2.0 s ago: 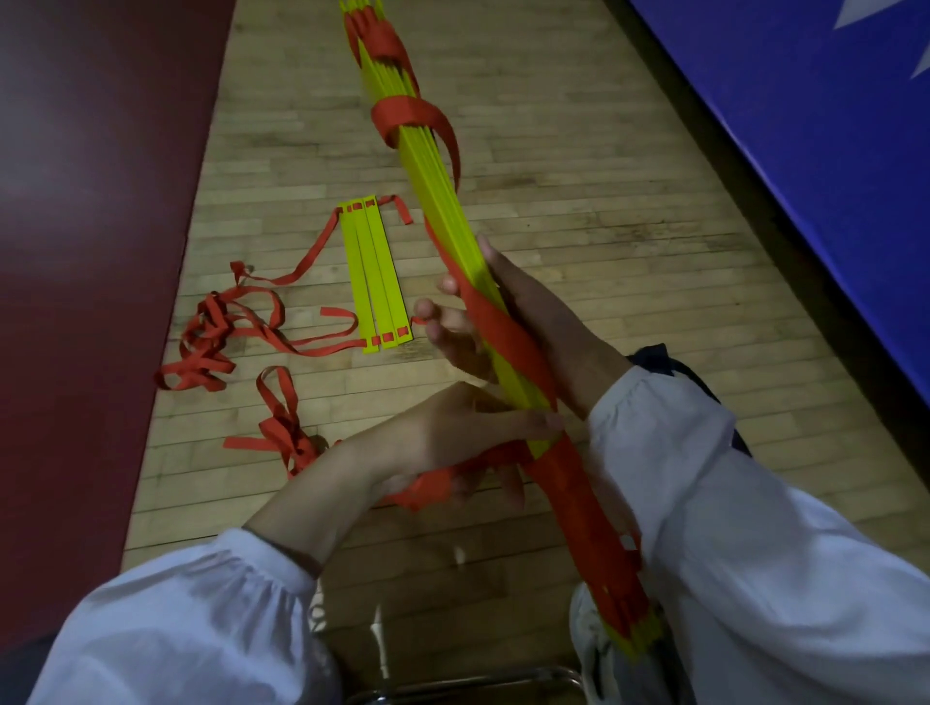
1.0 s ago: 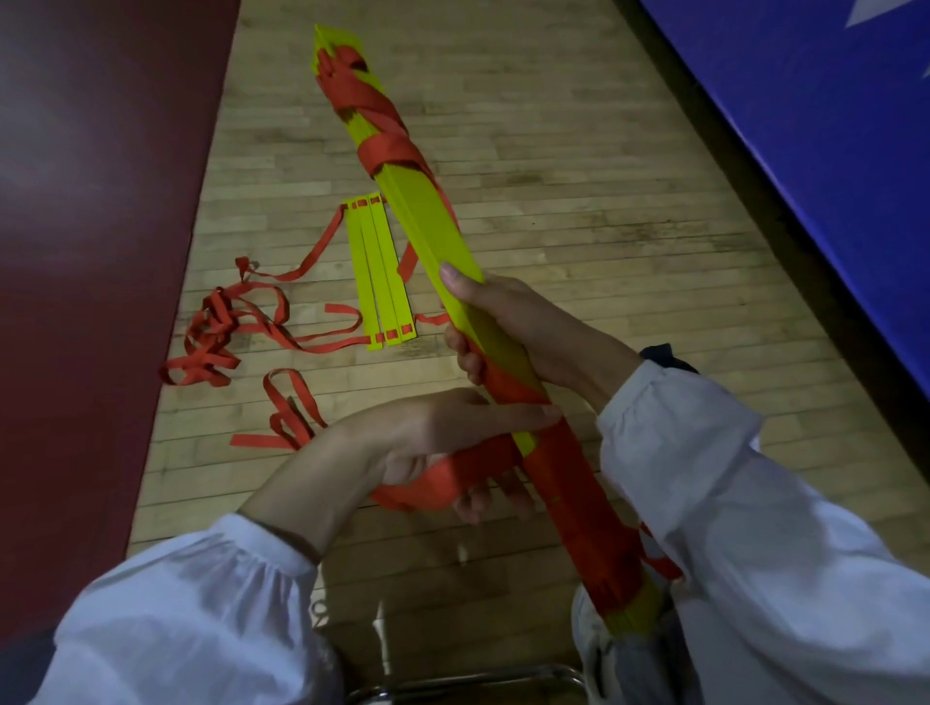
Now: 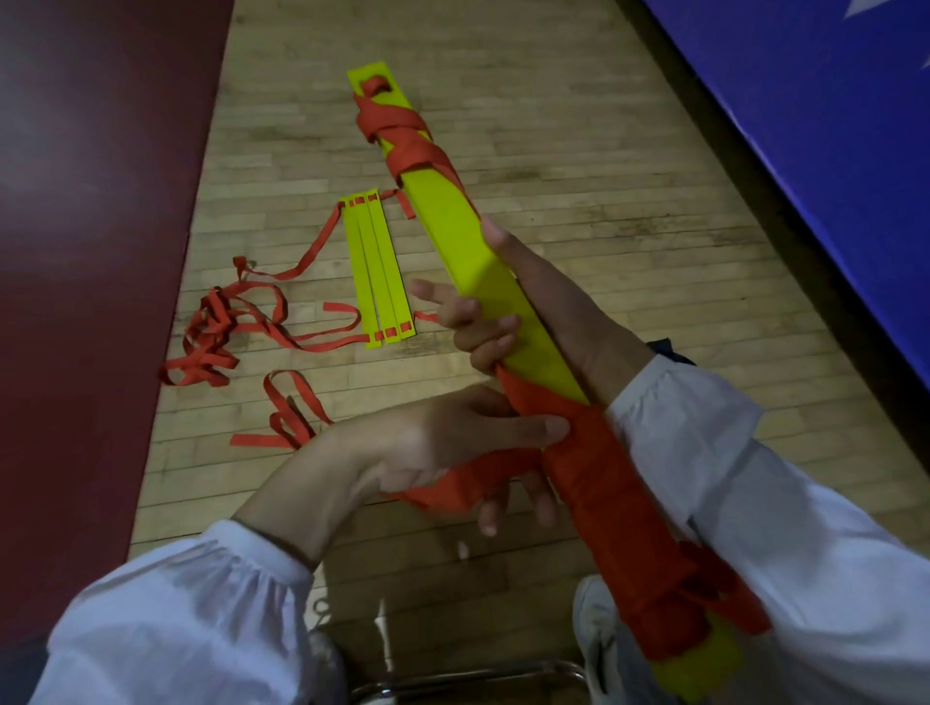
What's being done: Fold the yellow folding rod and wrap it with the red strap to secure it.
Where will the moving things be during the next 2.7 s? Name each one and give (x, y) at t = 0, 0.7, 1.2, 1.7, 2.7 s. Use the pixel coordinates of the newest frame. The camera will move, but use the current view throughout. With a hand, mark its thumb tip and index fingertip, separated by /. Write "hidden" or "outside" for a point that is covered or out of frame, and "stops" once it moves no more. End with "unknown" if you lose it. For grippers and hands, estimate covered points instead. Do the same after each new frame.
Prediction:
bundle of yellow slats with red strap: (526, 356) (486, 332) (494, 351) (512, 324) (481, 324)
left hand: (548, 418)/(546, 442) (512, 431)/(490, 476) (537, 414)/(519, 458) (556, 398)/(554, 442) (548, 393)/(533, 453)
right hand: (472, 227)/(408, 297) (432, 249)/(446, 317) (441, 256)/(454, 319) (484, 218)/(467, 282) (449, 236)/(450, 298)

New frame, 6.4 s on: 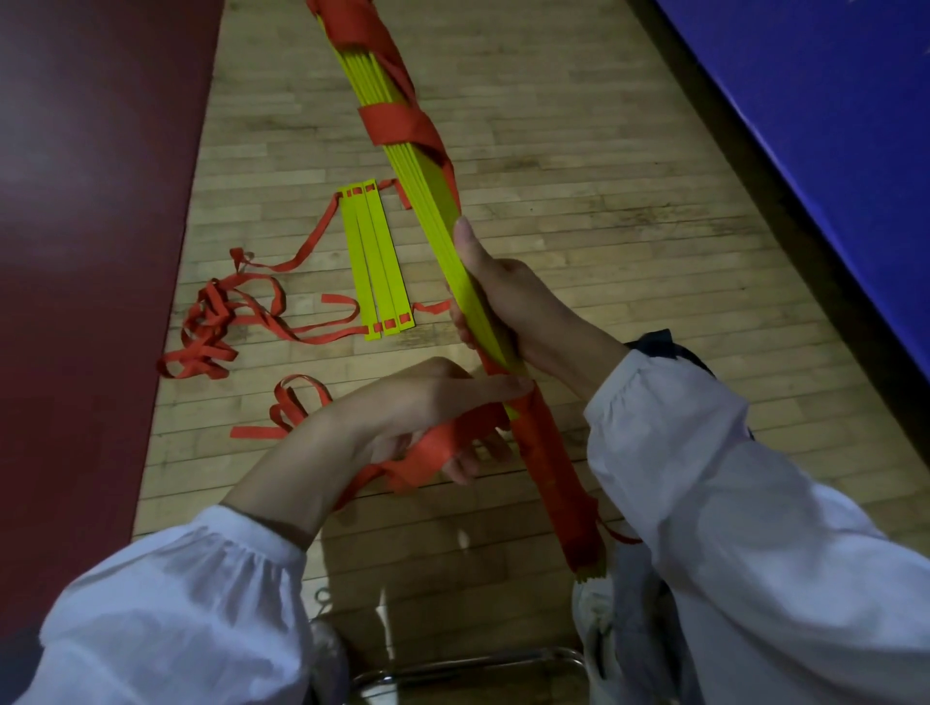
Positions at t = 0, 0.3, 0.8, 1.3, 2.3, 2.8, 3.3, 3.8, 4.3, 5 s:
bundle of yellow slats with red strap: (468, 283) (463, 284) (445, 270) (390, 299) (382, 287) (374, 281) (365, 273) (379, 299) (367, 274) (363, 292)
left hand: (511, 386)/(492, 421) (535, 394)/(516, 430) (512, 365)/(515, 401) (483, 374)/(492, 416) (458, 306)/(468, 365) (455, 301)/(470, 351) (442, 294)/(460, 341) (442, 320)/(437, 379) (451, 318)/(462, 359) (429, 281)/(457, 340)
right hand: (446, 219)/(444, 304) (443, 230)/(444, 308) (488, 268)/(460, 352) (476, 398)/(479, 416) (465, 346)/(458, 390) (465, 346)/(468, 383) (457, 349)/(470, 357) (464, 352)/(463, 358) (476, 360)/(473, 343) (455, 364)/(474, 338)

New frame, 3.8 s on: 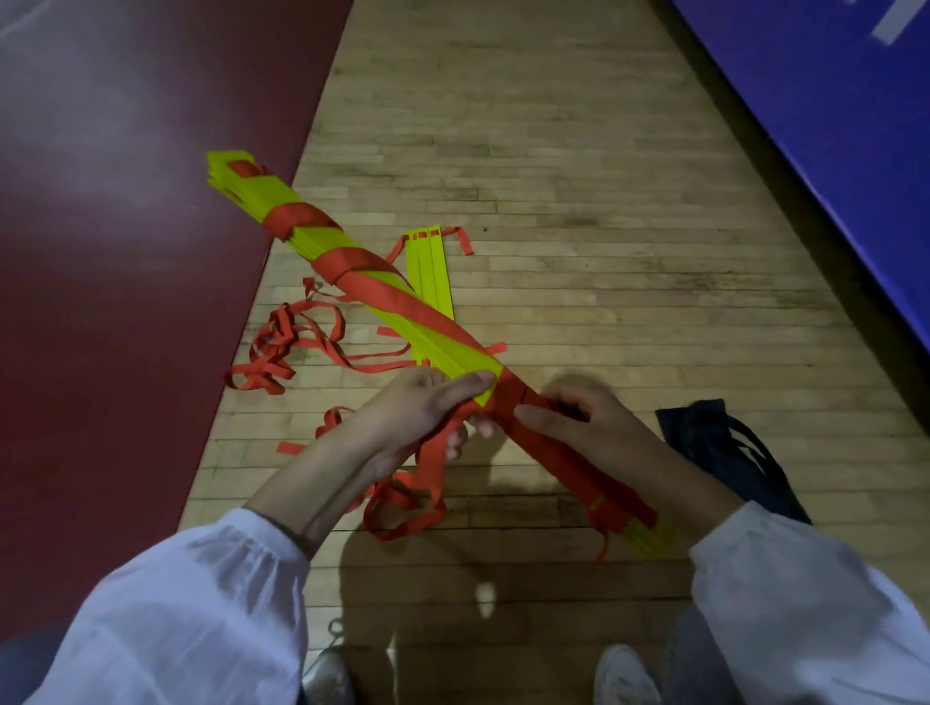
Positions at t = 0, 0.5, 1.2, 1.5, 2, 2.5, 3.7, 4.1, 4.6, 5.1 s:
bundle of yellow slats with red strap: (443, 349) (437, 326) (429, 341) (427, 350) (442, 343) (459, 319) (461, 349) (460, 329) (434, 352) (448, 343)
left hand: (499, 375)/(487, 430) (508, 375)/(514, 414) (491, 338)/(509, 394) (488, 352)/(500, 398) (507, 356)/(510, 394) (500, 339)/(515, 407) (511, 380)/(516, 415) (502, 359)/(515, 419) (495, 355)/(503, 420) (504, 356)/(507, 386)
right hand: (518, 409)/(513, 411) (528, 418)/(525, 399) (506, 417)/(526, 394) (501, 430)/(531, 410) (530, 396)/(516, 440) (523, 387)/(520, 411) (525, 405)/(514, 411) (520, 402)/(533, 379) (493, 423)/(521, 401) (514, 396)/(503, 443)

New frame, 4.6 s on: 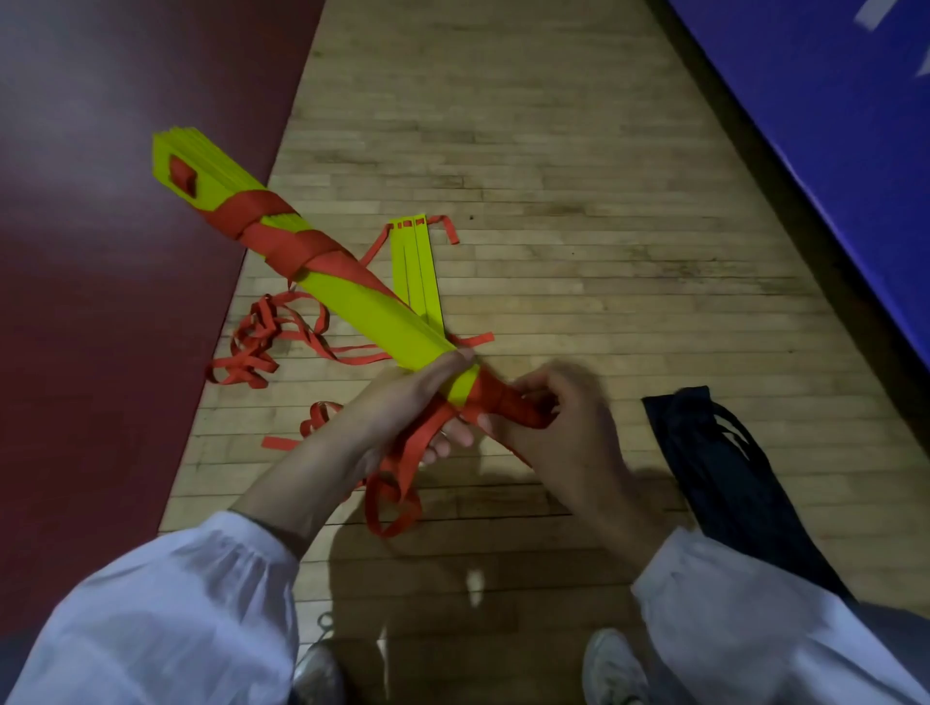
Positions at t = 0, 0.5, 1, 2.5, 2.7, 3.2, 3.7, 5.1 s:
bundle of yellow slats with red strap: (414, 342) (429, 332) (424, 319) (430, 340) (432, 331) (420, 334) (433, 340) (444, 338)
left hand: (477, 344)/(486, 411) (486, 345)/(490, 376) (487, 344)/(490, 397) (487, 383)/(498, 420) (481, 378)/(493, 415) (486, 336)/(492, 384) (492, 349)/(494, 386) (491, 350)/(494, 406)
right hand: (476, 414)/(505, 391) (497, 385)/(487, 434) (498, 386)/(490, 415) (499, 389)/(506, 392) (502, 388)/(518, 379) (488, 400)/(520, 377) (511, 385)/(504, 397) (487, 400)/(512, 392)

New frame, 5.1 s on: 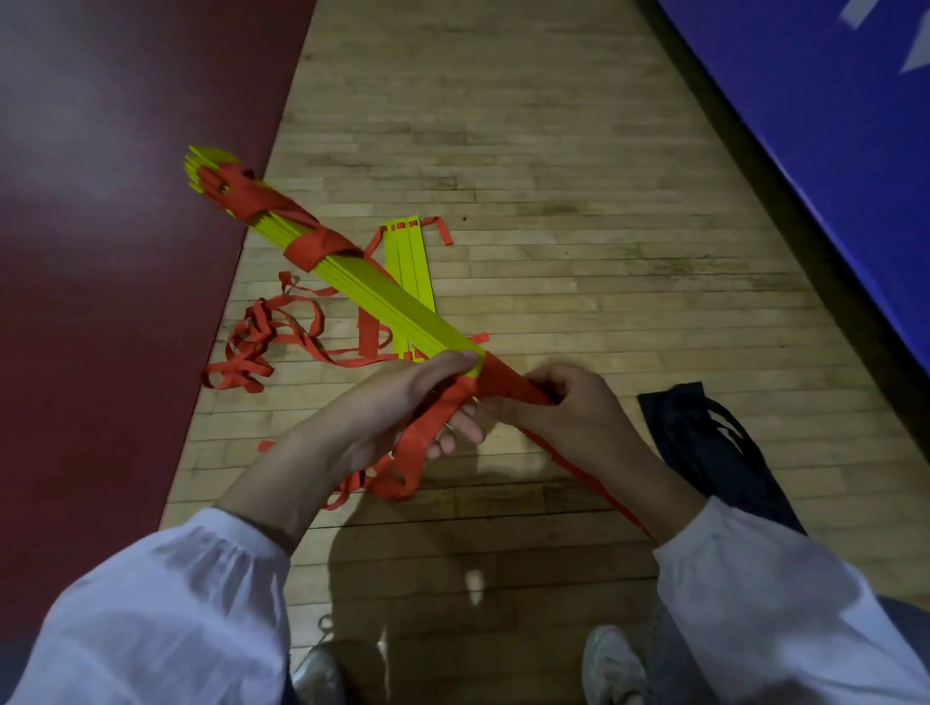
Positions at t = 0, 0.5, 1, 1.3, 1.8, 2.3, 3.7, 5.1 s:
bundle of yellow slats with red strap: (436, 339) (440, 368) (447, 366) (442, 347) (434, 350) (428, 358) (423, 361) (432, 360)
left hand: (483, 349)/(487, 405) (479, 377)/(487, 421) (490, 376)/(496, 428) (480, 353)/(490, 422) (475, 339)/(487, 412) (474, 357)/(477, 391) (470, 377)/(485, 406) (478, 347)/(489, 406)
right hand: (479, 398)/(504, 390) (503, 380)/(503, 414) (494, 395)/(494, 416) (498, 396)/(512, 395) (480, 400)/(506, 382) (494, 374)/(482, 413) (485, 380)/(495, 388) (474, 409)/(506, 392)

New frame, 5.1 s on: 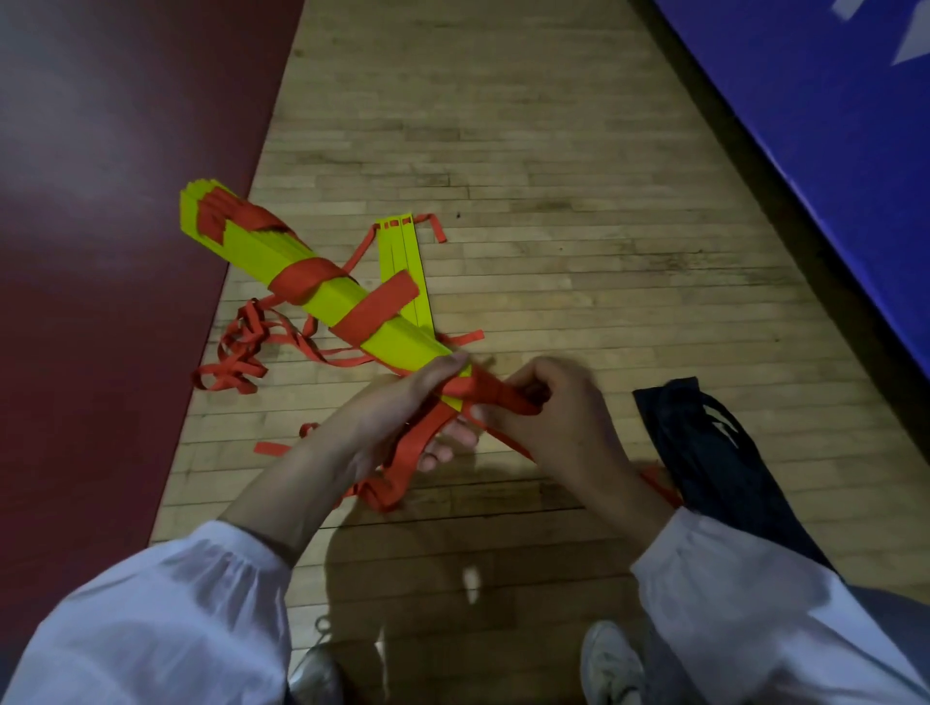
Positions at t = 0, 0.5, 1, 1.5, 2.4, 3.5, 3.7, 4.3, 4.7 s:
left hand: (471, 345)/(482, 405) (473, 362)/(482, 406) (474, 343)/(481, 406) (467, 348)/(475, 399) (480, 383)/(479, 439) (466, 363)/(476, 428) (467, 362)/(475, 424) (467, 345)/(482, 422) (474, 362)/(481, 402)
right hand: (467, 408)/(500, 390) (487, 388)/(473, 451) (488, 380)/(478, 421) (472, 389)/(486, 394) (487, 387)/(484, 399) (487, 382)/(481, 411) (489, 396)/(470, 418) (480, 398)/(470, 393) (479, 394)/(487, 361)

